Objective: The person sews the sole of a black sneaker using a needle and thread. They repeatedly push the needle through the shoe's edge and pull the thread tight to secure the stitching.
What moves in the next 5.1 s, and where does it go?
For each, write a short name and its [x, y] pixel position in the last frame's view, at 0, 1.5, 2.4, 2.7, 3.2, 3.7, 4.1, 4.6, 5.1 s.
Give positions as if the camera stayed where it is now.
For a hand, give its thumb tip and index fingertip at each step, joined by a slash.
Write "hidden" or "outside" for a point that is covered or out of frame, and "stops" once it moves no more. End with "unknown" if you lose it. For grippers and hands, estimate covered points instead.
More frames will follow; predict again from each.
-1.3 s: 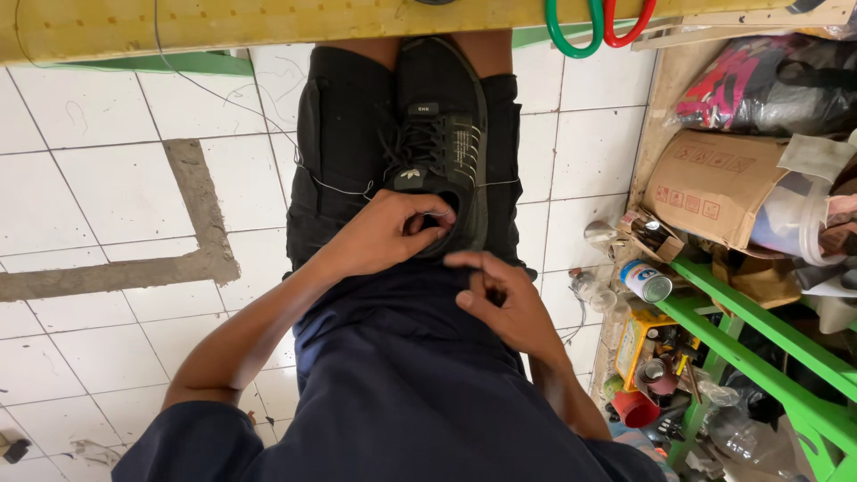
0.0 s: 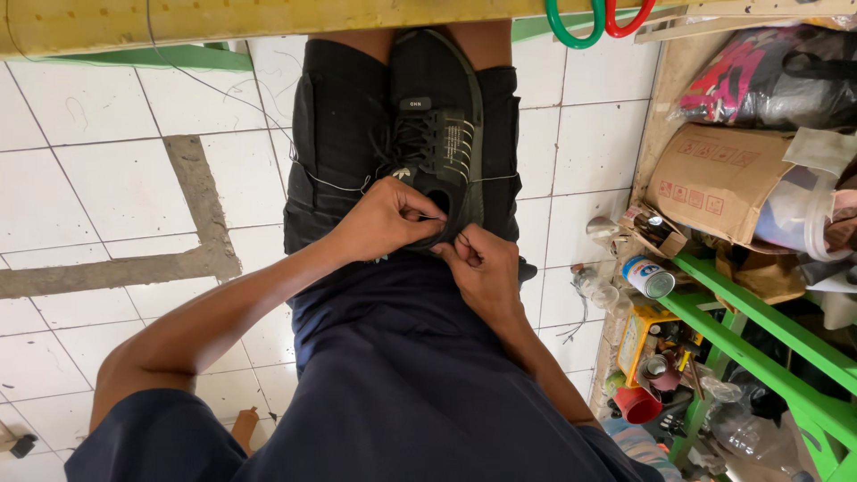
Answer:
black sneaker with white stripes: [437, 137] [422, 147] [424, 144] stops
stitching awl needle: [469, 254] [451, 250] [449, 246] [447, 244] [443, 242] [443, 239] [448, 238] [455, 238] [456, 238]
left hand: [441, 227]/[447, 229] [426, 249]/[424, 230] [424, 244]/[422, 227] [423, 245]/[421, 227] [426, 246]/[426, 229] [431, 246]/[428, 230] [431, 248]/[431, 227] [420, 227]/[435, 235] [428, 226]/[434, 226]
right hand: [435, 244]/[463, 262] [457, 251]/[441, 239] [454, 244]/[441, 235] [454, 245]/[441, 237] [449, 250]/[447, 253] [447, 243]/[452, 253] [443, 237]/[452, 245] [458, 242]/[462, 248] [457, 241]/[457, 244]

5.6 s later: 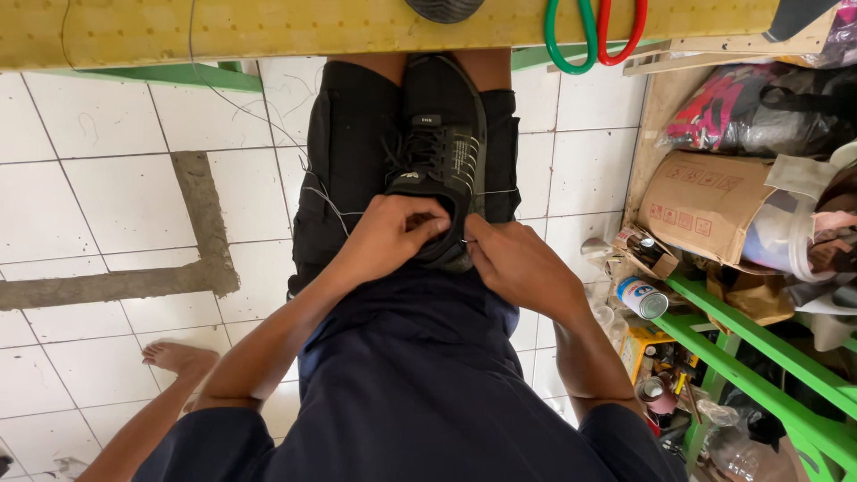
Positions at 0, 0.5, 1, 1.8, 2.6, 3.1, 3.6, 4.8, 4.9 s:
stitching awl needle: [467, 241] [465, 244] [467, 247] [526, 281] [498, 271] [504, 245] hidden hidden hidden
left hand: [445, 223]/[451, 226] [435, 234]/[446, 238] [457, 240]/[454, 234] [448, 238]/[446, 239] [425, 231]/[449, 223] [422, 231]/[419, 249] [415, 231]/[419, 249] [439, 225]/[413, 251] [425, 213]/[415, 244]
right hand: [476, 244]/[469, 249] [472, 244]/[466, 254] [474, 244]/[467, 252] [511, 305]/[542, 201] [471, 279]/[475, 276] [472, 250]/[474, 220] [438, 284]/[445, 236] [429, 273]/[468, 278] [432, 272]/[472, 277]

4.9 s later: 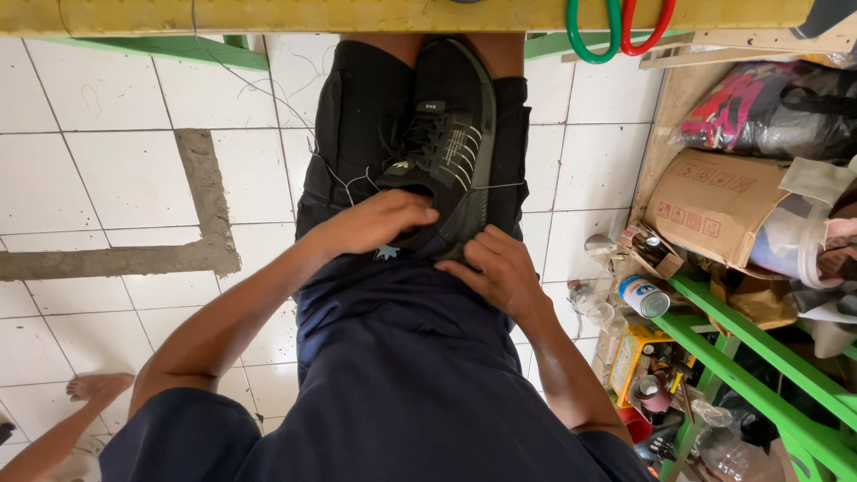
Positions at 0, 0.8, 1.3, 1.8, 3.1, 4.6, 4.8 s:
stitching awl needle: hidden hidden [487, 252] [466, 251] [458, 245] [467, 241] [466, 241]
left hand: [434, 203]/[422, 234] [425, 226]/[439, 219] [442, 247]/[443, 229] [436, 247]/[440, 231] [442, 249]/[447, 238] [422, 207]/[427, 217] [443, 221]/[451, 219]
right hand: [438, 264]/[479, 271] [439, 260]/[478, 266] [485, 260]/[479, 242] [471, 250]/[459, 241] [461, 246]/[469, 259] [474, 245]/[468, 250] [474, 242]/[468, 248]

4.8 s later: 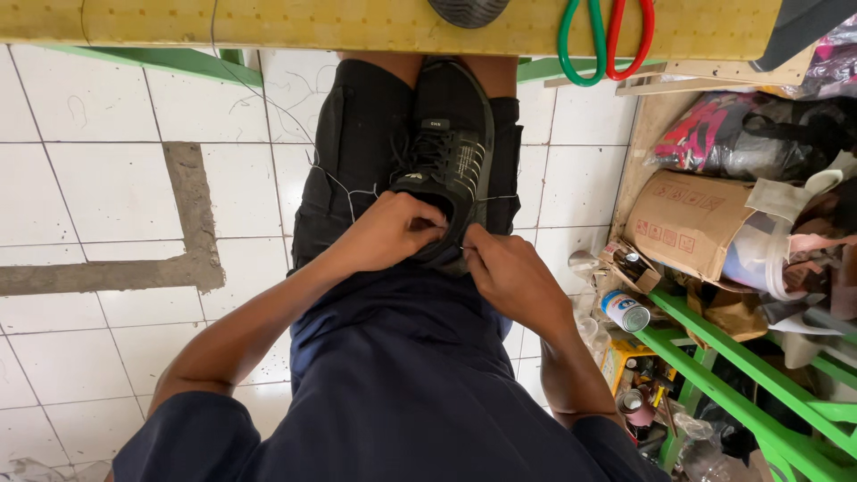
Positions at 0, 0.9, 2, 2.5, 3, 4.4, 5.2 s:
left hand: [442, 230]/[449, 228] [441, 237]/[455, 239] [441, 216]/[450, 217] [456, 232]/[461, 233] [440, 234]/[450, 234] [452, 234]/[465, 229] [456, 237]/[469, 236]

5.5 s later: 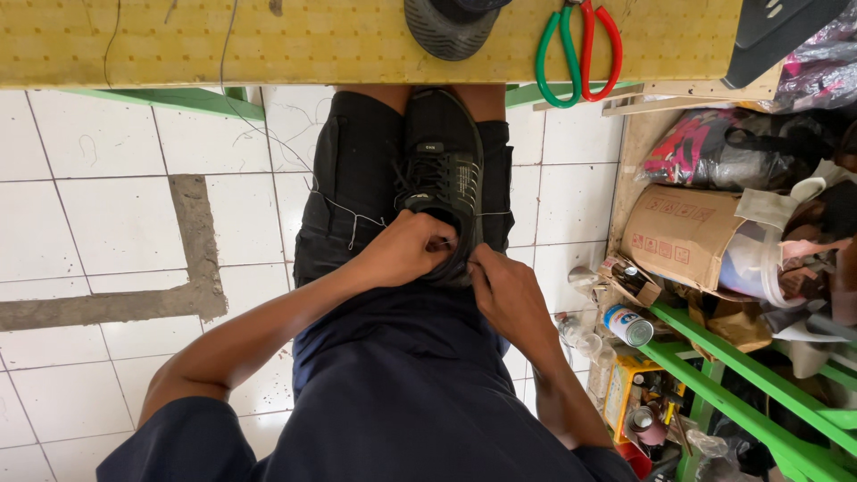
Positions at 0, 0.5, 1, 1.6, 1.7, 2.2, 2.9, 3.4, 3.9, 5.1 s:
black sneaker with white stripes: [442, 179] [440, 179] [439, 182] [436, 185] [433, 184] [431, 187] [428, 189] [426, 192] [425, 191] [420, 188]
stitching awl needle: [469, 270] [464, 271] [461, 271] [491, 294] [477, 297] [485, 281] [460, 232] [509, 269] [472, 237] hidden
long pale sewing thread: [343, 208] [341, 207] [343, 209] [337, 207] [333, 206] [331, 205] [328, 211] [323, 204] [325, 201] [309, 190]
left hand: [447, 252]/[465, 251] [436, 255]/[451, 256] [437, 246]/[434, 256] [421, 224]/[434, 244] [416, 242]/[433, 249] [417, 243]/[430, 249] [417, 233]/[442, 239] [399, 242]/[427, 241] [400, 236]/[424, 237] [337, 215]/[323, 233]
right hand: [475, 265]/[471, 273] [471, 264]/[465, 276] [463, 263]/[459, 274] [497, 281]/[493, 288] [486, 281]/[481, 283] [473, 293]/[471, 273] [463, 237]/[446, 222] [494, 275]/[492, 283] [446, 243]/[437, 210] [441, 281]/[467, 271]

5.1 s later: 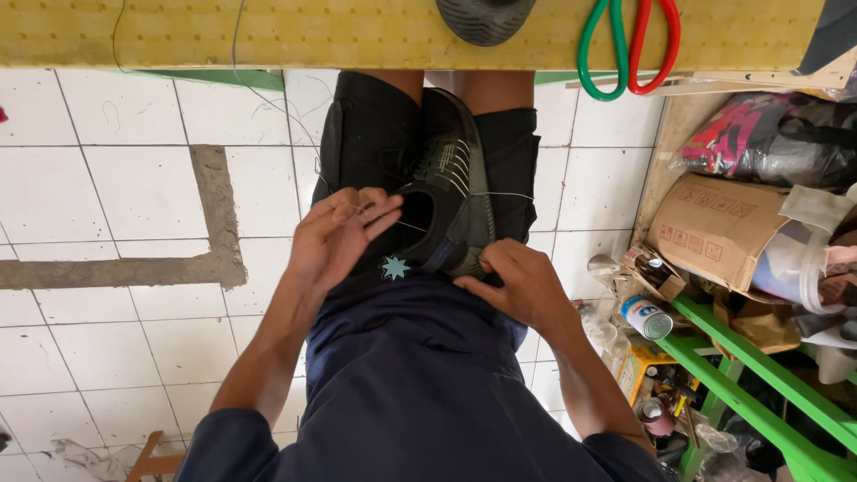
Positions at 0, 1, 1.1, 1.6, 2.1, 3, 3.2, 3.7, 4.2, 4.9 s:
long pale sewing thread: [325, 181] [339, 198] [339, 197] [340, 196] [344, 197] stops
left hand: [355, 208]/[340, 226] [423, 237]/[444, 227] [425, 239]/[450, 224] [440, 243]/[458, 229] [442, 249]/[461, 237] [441, 251]/[445, 256] [440, 250]/[446, 253] [440, 249]/[445, 251] [446, 247]/[451, 249] [452, 257]/[458, 262]
right hand: [459, 279]/[487, 271] [455, 283]/[497, 288] [457, 282]/[501, 286] [460, 280]/[505, 290] [460, 280]/[497, 285] [478, 263]/[468, 249] [479, 253]/[468, 242] [480, 251]/[467, 241] [477, 250]/[465, 244] [471, 253]/[476, 258]

